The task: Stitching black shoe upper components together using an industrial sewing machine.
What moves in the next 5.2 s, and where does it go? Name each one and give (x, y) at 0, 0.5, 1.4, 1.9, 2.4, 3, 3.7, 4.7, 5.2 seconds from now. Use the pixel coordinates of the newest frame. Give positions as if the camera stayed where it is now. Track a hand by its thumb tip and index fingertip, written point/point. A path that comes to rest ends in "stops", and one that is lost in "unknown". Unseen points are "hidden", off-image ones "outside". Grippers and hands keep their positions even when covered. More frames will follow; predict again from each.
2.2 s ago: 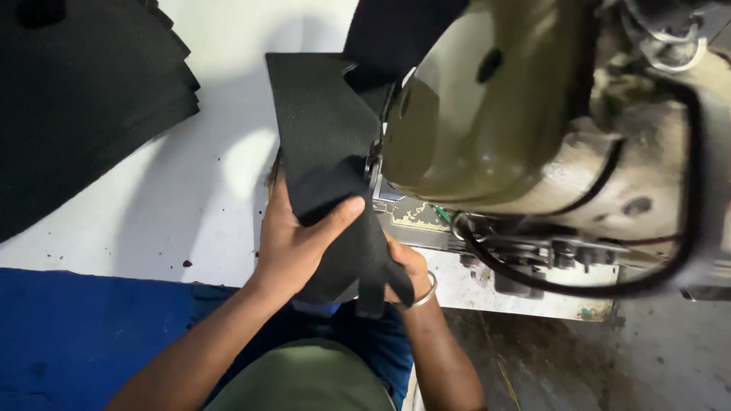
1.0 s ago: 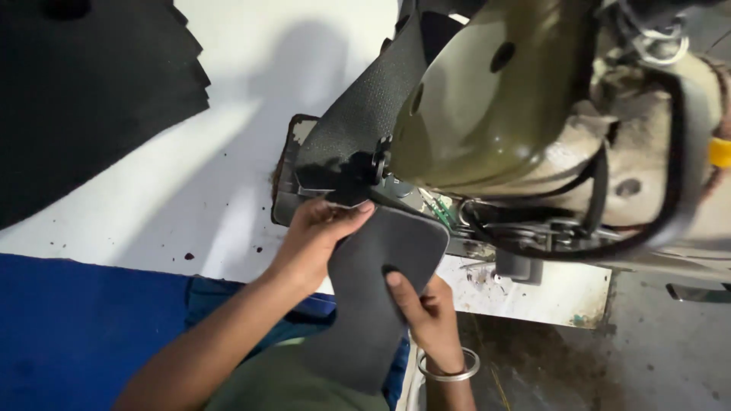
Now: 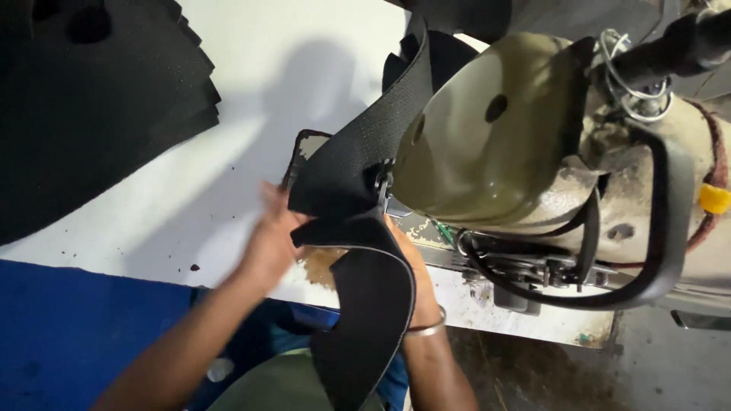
black shoe upper piece: (360, 217) (364, 218) (340, 235) (359, 180) (369, 164) (376, 132) (375, 123) stops
black shoe upper piece: (91, 97) (91, 97) (91, 97) (91, 97) (91, 97) (91, 97) (48, 128) (291, 248) (290, 255)
left hand: (313, 207)/(332, 216) (365, 162)/(343, 144) (411, 99)/(402, 46) (340, 207)/(334, 163) (363, 187)/(356, 138) (348, 152)/(339, 109) outside (273, 304)/(270, 286) (277, 300)/(266, 295)
right hand: (383, 229)/(364, 224) (391, 214)/(363, 211) (362, 221)/(356, 233) (367, 230)/(359, 217) (385, 232)/(382, 233) (584, 314)/(660, 315) (304, 308)/(309, 283) (300, 301)/(291, 289) (300, 298)/(297, 286)

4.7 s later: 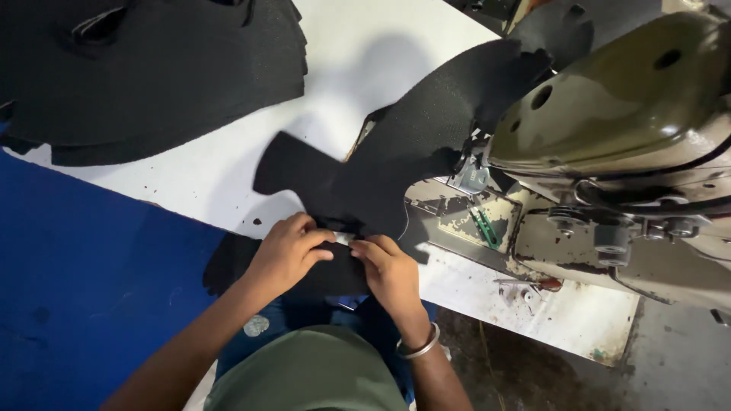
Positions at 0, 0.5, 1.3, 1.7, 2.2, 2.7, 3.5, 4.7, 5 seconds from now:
black shoe upper piece: (337, 217) (332, 223) (330, 228) (327, 232) (340, 253) (379, 303) (453, 169) (451, 168) (464, 172)
left hand: (329, 255)/(329, 239) (332, 253)/(321, 247) (325, 254)/(313, 251) (332, 289)/(334, 263) (336, 292)/(335, 280) (369, 313)/(368, 300) (453, 184)/(461, 132) (445, 217)/(448, 212) (448, 209)/(443, 210)
right hand: (355, 257)/(353, 242) (355, 254)/(353, 243) (339, 259)/(342, 260) (340, 257)/(355, 269) (346, 294)/(351, 279) (392, 315)/(397, 303) (450, 210)/(436, 194) (444, 273)/(453, 255) (457, 261)/(469, 244)

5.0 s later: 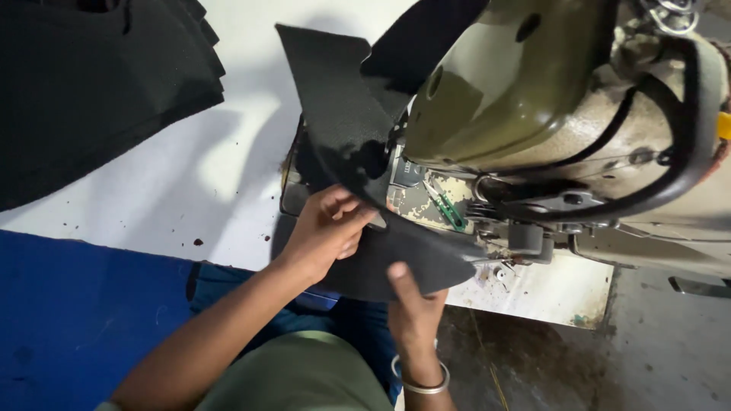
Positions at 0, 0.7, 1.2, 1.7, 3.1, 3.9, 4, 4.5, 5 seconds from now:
black shoe upper piece: (360, 177) (352, 191) (346, 185) (348, 185) (364, 188) (396, 207) (399, 204) (357, 204) (367, 186)
left hand: (372, 211)/(368, 212) (359, 218)/(347, 224) (353, 223)/(352, 212) (359, 221)/(363, 208) (395, 134)/(366, 131) (370, 200)/(373, 213) (367, 200)/(372, 212) (354, 227)/(347, 228) (377, 147)/(367, 129)
right hand: (392, 265)/(405, 242) (401, 258)/(412, 230) (403, 267)/(401, 232) (407, 301)/(384, 254) (403, 233)/(384, 206) (423, 261)/(411, 246) (437, 247)/(414, 229) (394, 202)/(373, 199) (397, 193)/(360, 184)

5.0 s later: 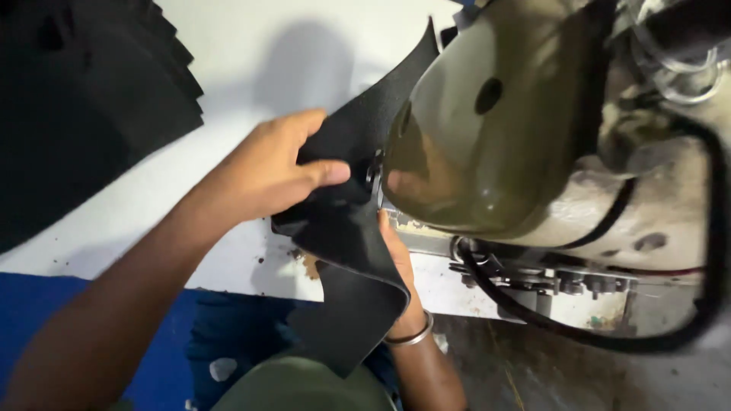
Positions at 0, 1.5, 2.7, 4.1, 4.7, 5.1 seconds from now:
black shoe upper piece: (348, 211) (331, 205) (338, 153) (314, 144) stops
black shoe upper piece: (80, 103) (80, 103) (80, 103) (249, 268) (274, 252) (284, 257)
left hand: (351, 173)/(341, 149) (333, 226)/(321, 168) (350, 150)/(345, 112) (188, 332)/(161, 299) (261, 324)/(263, 306) (262, 318)/(260, 307)
right hand: (386, 212)/(344, 205) (370, 219)/(353, 223) (659, 318)/(708, 344) (275, 311)/(297, 267) (288, 317)/(277, 300) (283, 313)/(289, 302)

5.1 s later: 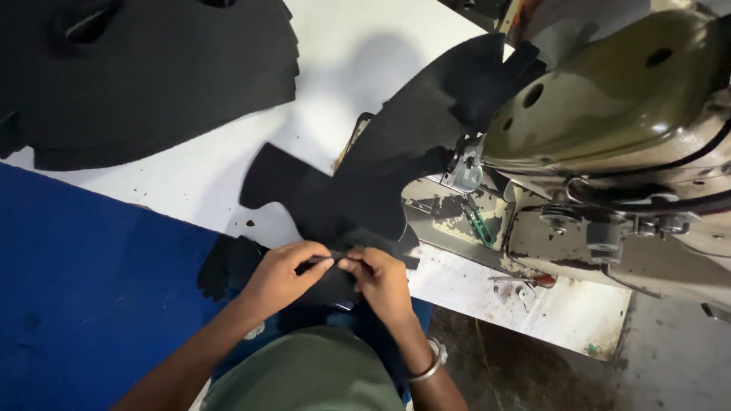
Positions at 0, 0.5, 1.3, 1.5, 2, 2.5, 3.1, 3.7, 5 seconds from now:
black shoe upper piece: (331, 228) (320, 245) (345, 267) (386, 285) (431, 204) (426, 157) (448, 153) (453, 183) (434, 172)
left hand: (329, 264)/(327, 255) (333, 291)/(329, 268) (342, 289)/(331, 281) (377, 281)/(374, 266) (453, 197)/(451, 163) (438, 163)/(441, 121) (392, 125)/(378, 114) (438, 217)/(434, 217) (452, 194)/(435, 155)
right hand: (344, 265)/(348, 257) (341, 260)/(354, 268) (370, 291)/(371, 279) (403, 294)/(402, 276) (443, 236)/(434, 211) (434, 200)/(437, 201) (447, 247)/(464, 205) (451, 268)/(464, 246) (451, 263)/(405, 227)

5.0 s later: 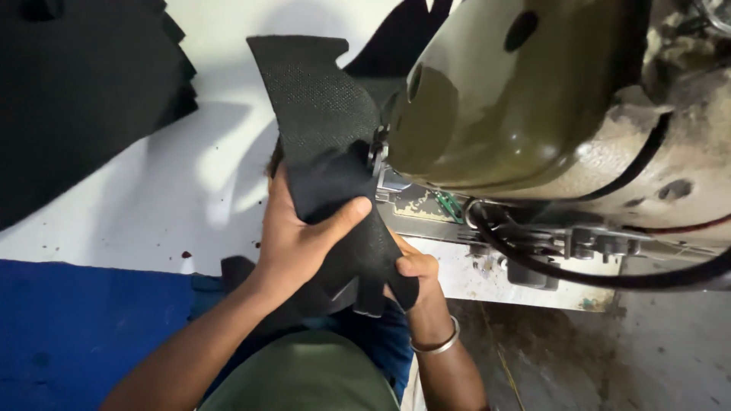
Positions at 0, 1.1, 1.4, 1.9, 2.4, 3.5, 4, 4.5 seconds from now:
black shoe upper piece: (331, 183) (352, 198) (380, 201) (361, 195) (356, 181) (356, 195) (348, 158) (348, 147)
left hand: (363, 203)/(337, 156) (333, 184)/(333, 178) (356, 202)/(360, 207) (365, 217)/(349, 234) (364, 131)/(354, 102) (436, 53)/(437, 22) (364, 168)/(353, 125) (366, 134)/(361, 90)
right hand: (405, 262)/(358, 223) (374, 258)/(372, 234) (407, 269)/(398, 252) (394, 208)/(377, 196) (382, 177)/(350, 170) (394, 197)/(378, 206) (382, 197)/(369, 193) (383, 199)/(379, 201)

